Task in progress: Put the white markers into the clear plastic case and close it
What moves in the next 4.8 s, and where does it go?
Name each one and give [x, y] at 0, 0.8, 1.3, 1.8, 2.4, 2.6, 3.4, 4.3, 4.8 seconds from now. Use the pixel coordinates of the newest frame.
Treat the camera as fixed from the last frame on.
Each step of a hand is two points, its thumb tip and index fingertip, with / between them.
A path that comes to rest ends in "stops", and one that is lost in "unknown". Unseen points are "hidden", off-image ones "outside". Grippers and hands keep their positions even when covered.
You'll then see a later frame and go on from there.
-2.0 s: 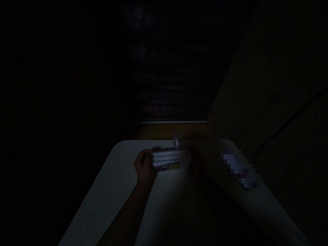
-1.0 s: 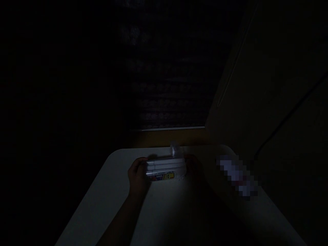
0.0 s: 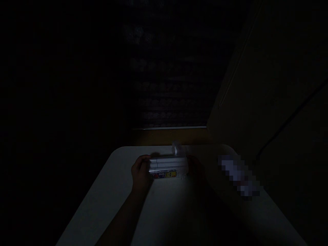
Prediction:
pair of white markers: hidden hidden [169, 160] [179, 159] [172, 161] [171, 162] [173, 162] [177, 161] [190, 160]
right hand: [186, 159]/[185, 157] [187, 158]/[186, 157] [187, 158]/[186, 157] [200, 156]/[195, 156] [188, 163]/[186, 157] [187, 162]/[186, 157] [190, 160]/[187, 158] [192, 156]/[192, 150] [201, 154]/[200, 149]

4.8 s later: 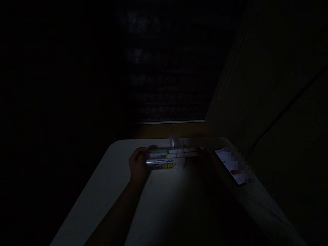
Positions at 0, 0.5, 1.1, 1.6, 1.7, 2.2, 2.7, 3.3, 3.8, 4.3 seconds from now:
pair of white markers: [186, 152] [184, 154] [203, 157] hidden hidden hidden hidden hidden hidden hidden
pair of white markers: hidden hidden hidden hidden [167, 155] [173, 156] [175, 154] [200, 160] [194, 160] [196, 154]
right hand: [197, 146]/[196, 141] [202, 145]/[201, 140] [212, 160]/[213, 155] [184, 158]/[183, 151] [184, 156]/[180, 152] [192, 157]/[188, 153] [189, 158]/[185, 157] [212, 165]/[208, 159] [202, 172]/[201, 161] [197, 167]/[200, 158]

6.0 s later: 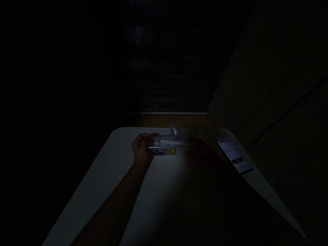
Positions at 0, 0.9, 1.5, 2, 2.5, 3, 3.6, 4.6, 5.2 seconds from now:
pair of white markers: [174, 142] [198, 144] hidden hidden hidden hidden hidden hidden hidden
pair of white markers: hidden hidden [168, 143] [169, 143] [175, 142] [184, 145] [200, 143] hidden hidden
right hand: [188, 150]/[185, 143] [203, 158]/[197, 147] [192, 156]/[189, 145] [186, 154]/[183, 149] [186, 154]/[183, 146] [192, 151]/[187, 142] [207, 154]/[209, 140] [188, 153]/[183, 147] [188, 154]/[180, 153]

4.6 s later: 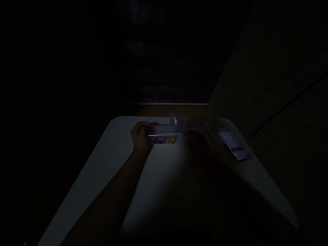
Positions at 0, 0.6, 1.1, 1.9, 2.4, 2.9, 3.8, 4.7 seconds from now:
white marker with red ends: hidden hidden hidden [185, 136] [196, 146] stops
white marker with pink ends: hidden hidden hidden hidden hidden [191, 137] [197, 136] [190, 164]
right hand: [187, 141]/[182, 136] [188, 143]/[179, 141] [189, 142]/[180, 138] [191, 144]/[185, 137] [196, 143]/[186, 135] [200, 143]/[190, 135] [203, 146]/[205, 133] [198, 144]/[199, 134]

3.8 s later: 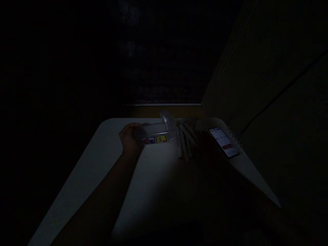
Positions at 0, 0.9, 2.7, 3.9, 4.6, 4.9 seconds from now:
clear plastic case with hinged lid: [158, 133] [158, 133] [136, 136] [140, 138] [142, 138] [132, 131]
white marker with red ends: [179, 144] [179, 144] [165, 155] [161, 156] [161, 156] [166, 151]
white marker with pink ends: [188, 135] [180, 163] stops
left hand: [135, 128]/[139, 126] [135, 128]/[139, 127] [105, 143]/[113, 139] [115, 135]/[125, 135] [123, 137]/[136, 133] [120, 137]/[130, 133]
right hand: [195, 145]/[197, 132] [189, 143]/[191, 133] [165, 143]/[168, 143] [156, 154]/[142, 129] [162, 150]/[154, 114] [172, 151]/[163, 148]

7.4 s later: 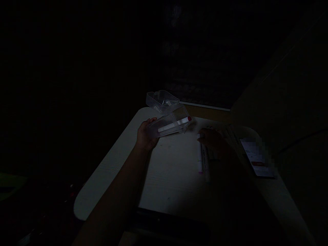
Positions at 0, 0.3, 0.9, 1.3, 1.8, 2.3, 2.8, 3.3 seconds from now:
white marker with pink ends: [199, 153] [200, 153] [202, 142] [202, 136] hidden hidden hidden [177, 125]
right hand: [200, 139]/[198, 135] [198, 138]/[198, 135] [206, 122]/[205, 119] unknown

